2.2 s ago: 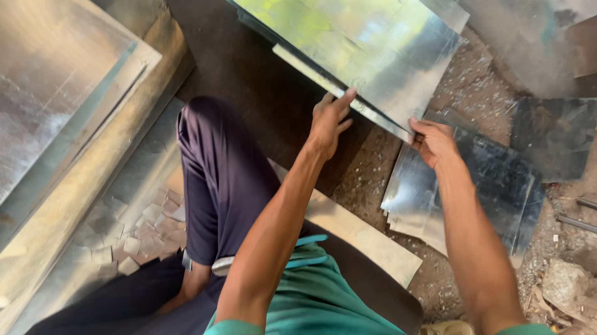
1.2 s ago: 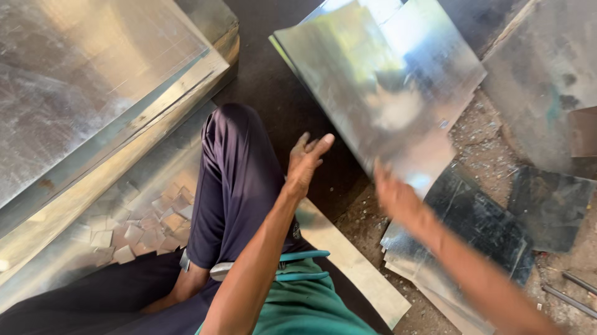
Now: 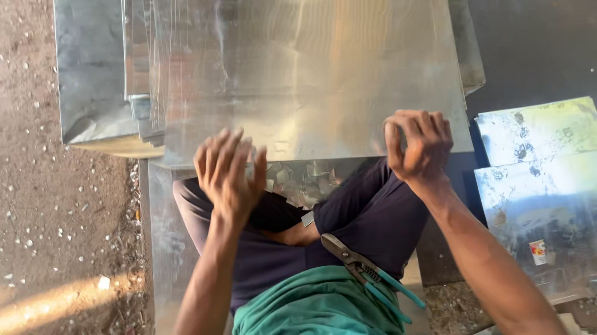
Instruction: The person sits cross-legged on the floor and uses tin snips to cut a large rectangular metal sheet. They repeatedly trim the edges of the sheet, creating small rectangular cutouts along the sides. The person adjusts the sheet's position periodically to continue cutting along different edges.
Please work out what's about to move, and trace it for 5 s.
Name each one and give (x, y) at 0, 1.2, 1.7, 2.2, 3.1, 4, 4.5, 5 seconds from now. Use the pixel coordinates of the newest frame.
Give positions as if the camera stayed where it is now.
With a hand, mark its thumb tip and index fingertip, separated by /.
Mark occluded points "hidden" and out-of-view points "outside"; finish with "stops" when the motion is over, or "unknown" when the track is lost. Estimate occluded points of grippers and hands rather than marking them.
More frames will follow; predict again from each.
tin snips with teal handles: (364, 270) (364, 270) (377, 270) (409, 262) (411, 235) (362, 226) (372, 228) (300, 229)
bunch of shiny metal sheets: (303, 70) (284, 77) (273, 112) (273, 112) (273, 112) (273, 112) (273, 112) hidden
large rectangular metal sheet: (312, 65) (293, 69) (294, 90) (294, 90) (294, 90) (299, 80) (299, 89) (323, 120)
left hand: (259, 153)/(248, 147) (364, 139)/(347, 94) (376, 131)/(370, 95) (256, 151)/(250, 139) (297, 187)/(281, 162) (197, 122)/(192, 135) (215, 138)/(212, 142) (286, 202)/(286, 199)
right hand: (389, 129)/(392, 125) (418, 304)/(413, 291) (411, 319)/(404, 282) (424, 306)/(421, 301) (408, 278)/(401, 276) (379, 259)/(378, 260) (386, 250)/(383, 245) (374, 290)/(354, 262)

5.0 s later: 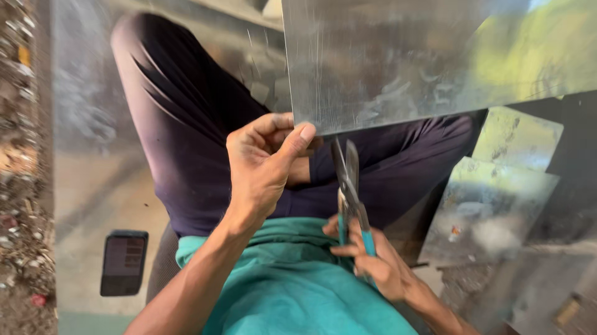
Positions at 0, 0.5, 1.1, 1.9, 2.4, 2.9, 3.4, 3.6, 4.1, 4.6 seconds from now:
tin snips with teal handles: (352, 197) (342, 181) (366, 198) (365, 202) (373, 209) (377, 203) (314, 164) (310, 160) (321, 171) (368, 198)
large rectangular metal sheet: (438, 51) (401, 63) (434, 82) (326, 87) (278, 59) (360, 56) (381, 46) (371, 46) (390, 52) (319, 70)
left hand: (305, 130)/(302, 124) (305, 133)/(304, 129) (339, 71)/(330, 108) (388, 156)/(364, 122) (402, 147)/(386, 138) (232, 103)/(237, 103) (280, 110)/(280, 108) (275, 112)/(275, 109) outside/(280, 48) (381, 154)/(378, 145)
right hand: (359, 263)/(331, 219) (345, 239)/(327, 207) (383, 241)/(366, 226) (357, 247)/(349, 231) (376, 230)/(373, 226) (365, 249)/(359, 247) (314, 231)/(294, 190) (313, 224)/(297, 195) (327, 228)/(328, 227) (354, 248)/(347, 210)

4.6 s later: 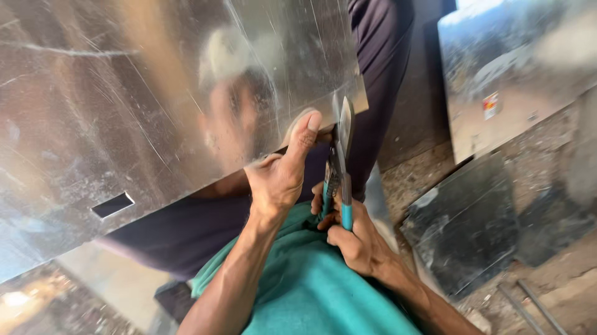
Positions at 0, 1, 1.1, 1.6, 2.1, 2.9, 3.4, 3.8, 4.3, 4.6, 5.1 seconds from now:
tin snips with teal handles: (340, 167) (384, 170) (366, 139) (338, 161) (246, 178) (315, 176) (345, 146) (349, 149) (353, 152) (312, 180) (255, 179)
large rectangular metal sheet: (168, 98) (121, 119) (113, 108) (127, 97) (65, 107) outside (172, 93) (189, 86) hidden (140, 133) (87, 122)
left hand: (311, 130)/(308, 118) (342, 130)/(319, 101) (294, 149)/(276, 129) (161, 172)/(174, 180) (158, 173)/(158, 164) (126, 143)/(169, 182) (307, 114)/(268, 94) (303, 115)/(288, 107) (91, 179)/(92, 150) (166, 183)/(171, 173) (160, 171)/(166, 167)
right hand: (335, 237)/(316, 197) (368, 201)/(365, 199) (363, 185)/(364, 185) (352, 210)/(346, 206) (275, 244)/(252, 208) (337, 225)/(306, 197) (346, 213)/(328, 181) (354, 192)/(354, 182) (369, 197)/(367, 197) (338, 238)/(319, 221) (285, 244)/(260, 212)

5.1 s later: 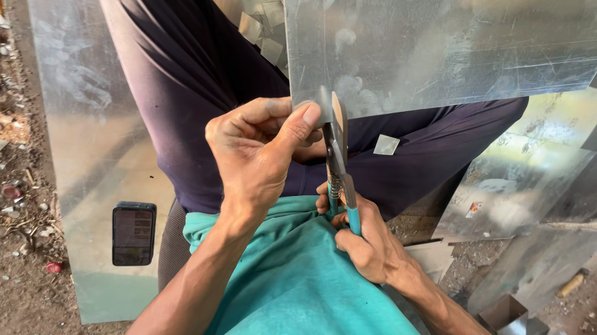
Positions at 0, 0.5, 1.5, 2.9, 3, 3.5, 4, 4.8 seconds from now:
tin snips with teal handles: (339, 166) (345, 170) (394, 181) (393, 194) (375, 192) (363, 189) (355, 191) (357, 177)
large rectangular metal sheet: (438, 51) (437, 65) (261, 31) (439, 306) (426, 320) (407, 286) stops
left hand: (307, 114)/(305, 112) (348, 27)/(321, 63) (440, 150)/(406, 91) outside outside (496, 250)/(506, 231) (442, 176)/(461, 143) outside
right hand: (342, 237)/(320, 197) (353, 221)/(345, 216) (364, 223)/(361, 217) (382, 233)/(395, 222) (370, 232)/(372, 228) (366, 232)/(371, 221) (354, 234)/(361, 232) (355, 220)/(353, 219)

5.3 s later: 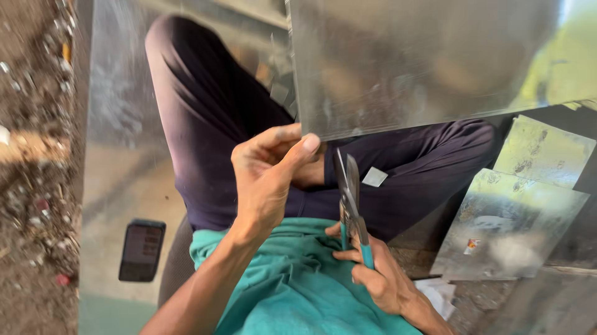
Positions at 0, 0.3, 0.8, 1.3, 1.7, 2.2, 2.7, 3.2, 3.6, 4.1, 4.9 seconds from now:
tin snips with teal handles: (351, 207) (348, 185) (354, 184) (389, 220) (396, 212) (400, 207) (388, 223) (341, 207) (331, 192) (372, 229) (405, 220)
large rectangular metal sheet: (438, 61) (423, 71) (423, 74) (333, 81) (325, 101) (342, 100) (330, 99) (417, 103) (402, 97) (382, 109) (346, 116)
left hand: (308, 145)/(308, 134) (314, 143)/(316, 134) (321, 143)/(318, 136) (328, 121)/(328, 133) (402, 171)/(388, 146) (420, 157)/(388, 138) (331, 148)/(321, 135) (303, 151)/(299, 146) (300, 152)/(299, 148) (346, 113)/(339, 123) (416, 187)/(408, 167)
right hand: (358, 274)/(333, 224) (344, 249)/(324, 207) (355, 235)/(345, 224) (400, 271)/(376, 241) (379, 266)/(370, 226) (394, 243)/(391, 234) (385, 263)/(381, 263) (342, 271)/(323, 232) (332, 254)/(318, 231) (383, 288)/(355, 249) (389, 265)/(380, 249)

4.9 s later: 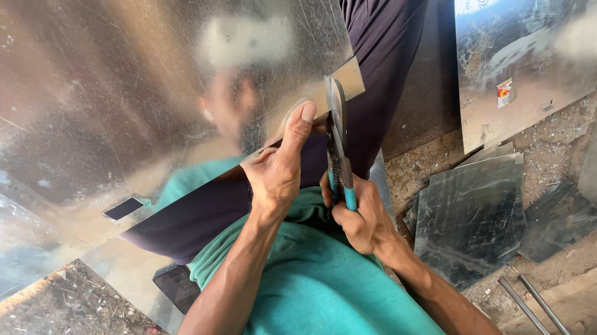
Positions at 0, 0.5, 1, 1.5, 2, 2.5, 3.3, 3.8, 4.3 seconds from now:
tin snips with teal handles: (339, 149) (362, 169) (337, 149) (226, 173) (241, 163) (318, 151) (336, 142) (332, 158) (251, 160)
large rectangular metal sheet: (159, 102) (116, 96) (136, 74) (136, 52) (101, 70) (91, 97) (134, 85) (92, 112) (202, 39)
left hand: (305, 118)/(290, 98) (320, 102)/(303, 89) (49, 222)/(67, 206) (121, 170)/(129, 157) (57, 144)/(84, 144) (229, 120)/(225, 130) (255, 88)/(245, 81) outside (156, 144)/(155, 133)
right hand: (338, 209)/(326, 195) (360, 192)/(356, 186) (346, 203)/(344, 205) (253, 237)/(227, 204) (264, 214)/(261, 216) (323, 222)/(300, 187) (356, 174)/(357, 161) (339, 200)/(337, 201) (280, 228)/(255, 194)

